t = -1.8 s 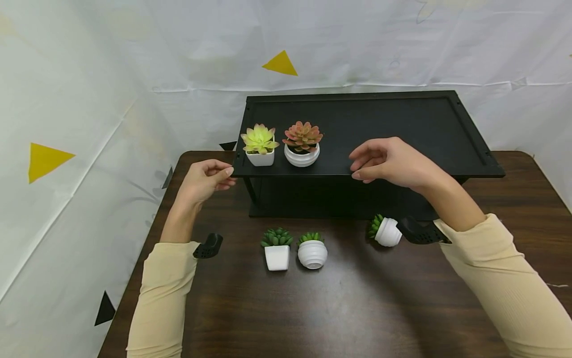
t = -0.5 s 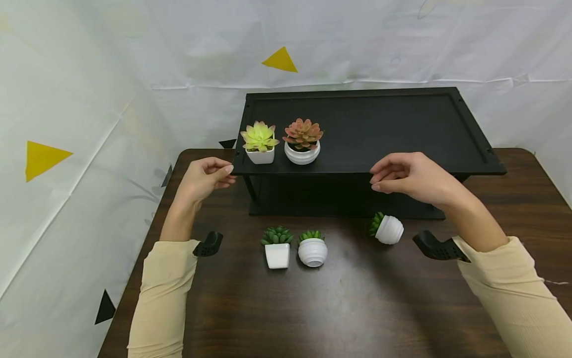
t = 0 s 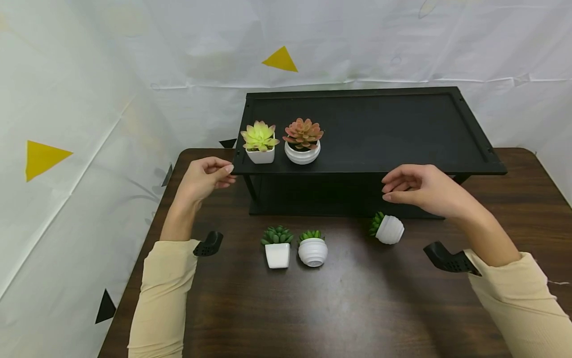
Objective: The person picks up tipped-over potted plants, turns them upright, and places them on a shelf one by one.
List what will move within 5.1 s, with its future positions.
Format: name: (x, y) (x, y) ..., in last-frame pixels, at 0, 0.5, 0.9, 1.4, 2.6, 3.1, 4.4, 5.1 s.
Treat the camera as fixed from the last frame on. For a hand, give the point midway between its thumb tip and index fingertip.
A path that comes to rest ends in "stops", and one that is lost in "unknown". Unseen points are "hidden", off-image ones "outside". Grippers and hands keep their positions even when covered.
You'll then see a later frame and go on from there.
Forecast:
right hand: (383, 191) (390, 210) (389, 220) (386, 221) (388, 225) (393, 227) (397, 230) (397, 231)

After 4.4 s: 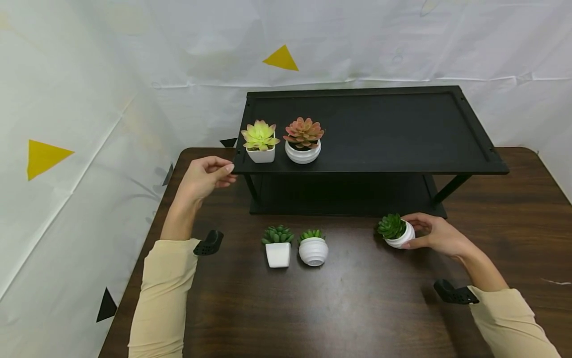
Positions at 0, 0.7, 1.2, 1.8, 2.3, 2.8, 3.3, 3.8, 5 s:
green succulent in round white pot: (396, 231) (395, 231) (404, 232) (404, 233) (402, 236) (406, 234) (413, 227) (413, 220) (417, 190)
right hand: (398, 230) (398, 231) (402, 232) (400, 232) (399, 234) (402, 233) (411, 228) (411, 221) (414, 193)

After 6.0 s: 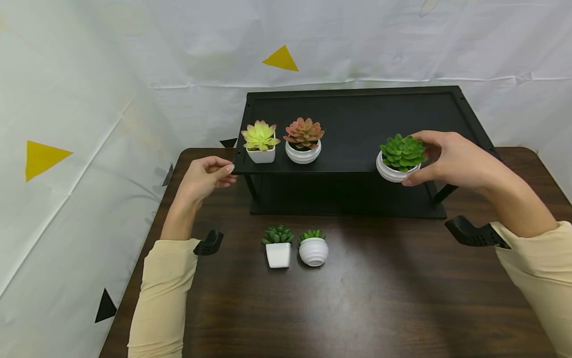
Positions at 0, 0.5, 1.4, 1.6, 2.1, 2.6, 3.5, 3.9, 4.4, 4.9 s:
green succulent in round white pot: (400, 159) (390, 150) (364, 141) (361, 142) (354, 141) stops
right hand: (398, 164) (388, 155) (365, 146) (362, 145) (355, 145) (350, 146) (356, 145) (363, 145) (369, 151) (373, 158)

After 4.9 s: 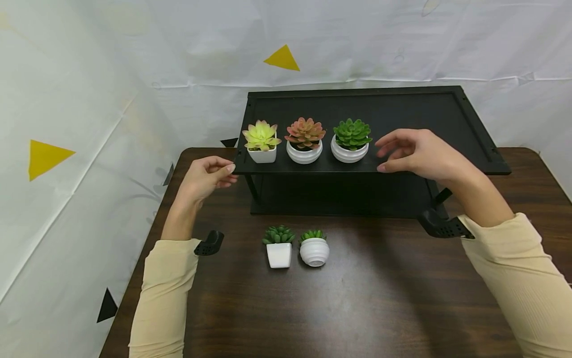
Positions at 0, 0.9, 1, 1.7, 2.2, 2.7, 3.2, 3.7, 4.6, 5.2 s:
right hand: (375, 158) (376, 173) (375, 178) (356, 208) (340, 227) (328, 242) (324, 245) (321, 242) (321, 244) (323, 239)

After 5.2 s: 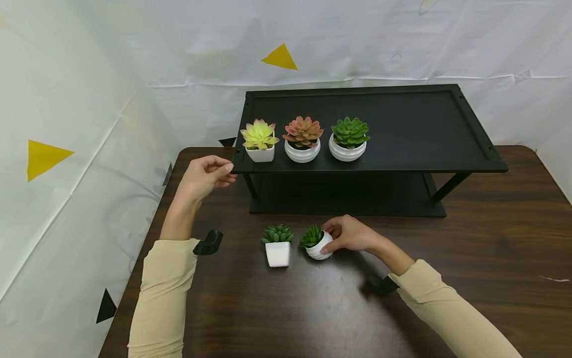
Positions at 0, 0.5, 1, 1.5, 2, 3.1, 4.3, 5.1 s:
green succulent in round white pot: (317, 243) (319, 244) (321, 243) (320, 244) (321, 244) (338, 236) (358, 211) (379, 185)
right hand: (322, 238) (324, 240) (323, 240) (323, 241) (323, 242) (339, 236) (358, 212) (376, 188)

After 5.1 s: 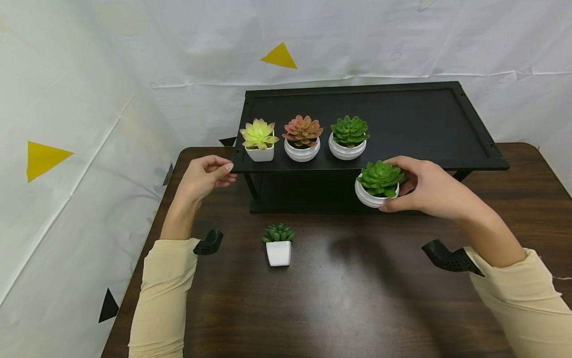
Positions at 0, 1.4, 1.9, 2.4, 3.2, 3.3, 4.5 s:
green succulent in round white pot: (379, 184) (398, 149) (397, 144) (395, 139) stops
right hand: (376, 187) (396, 154) (395, 148) (392, 142) (394, 141) (394, 141) (414, 158)

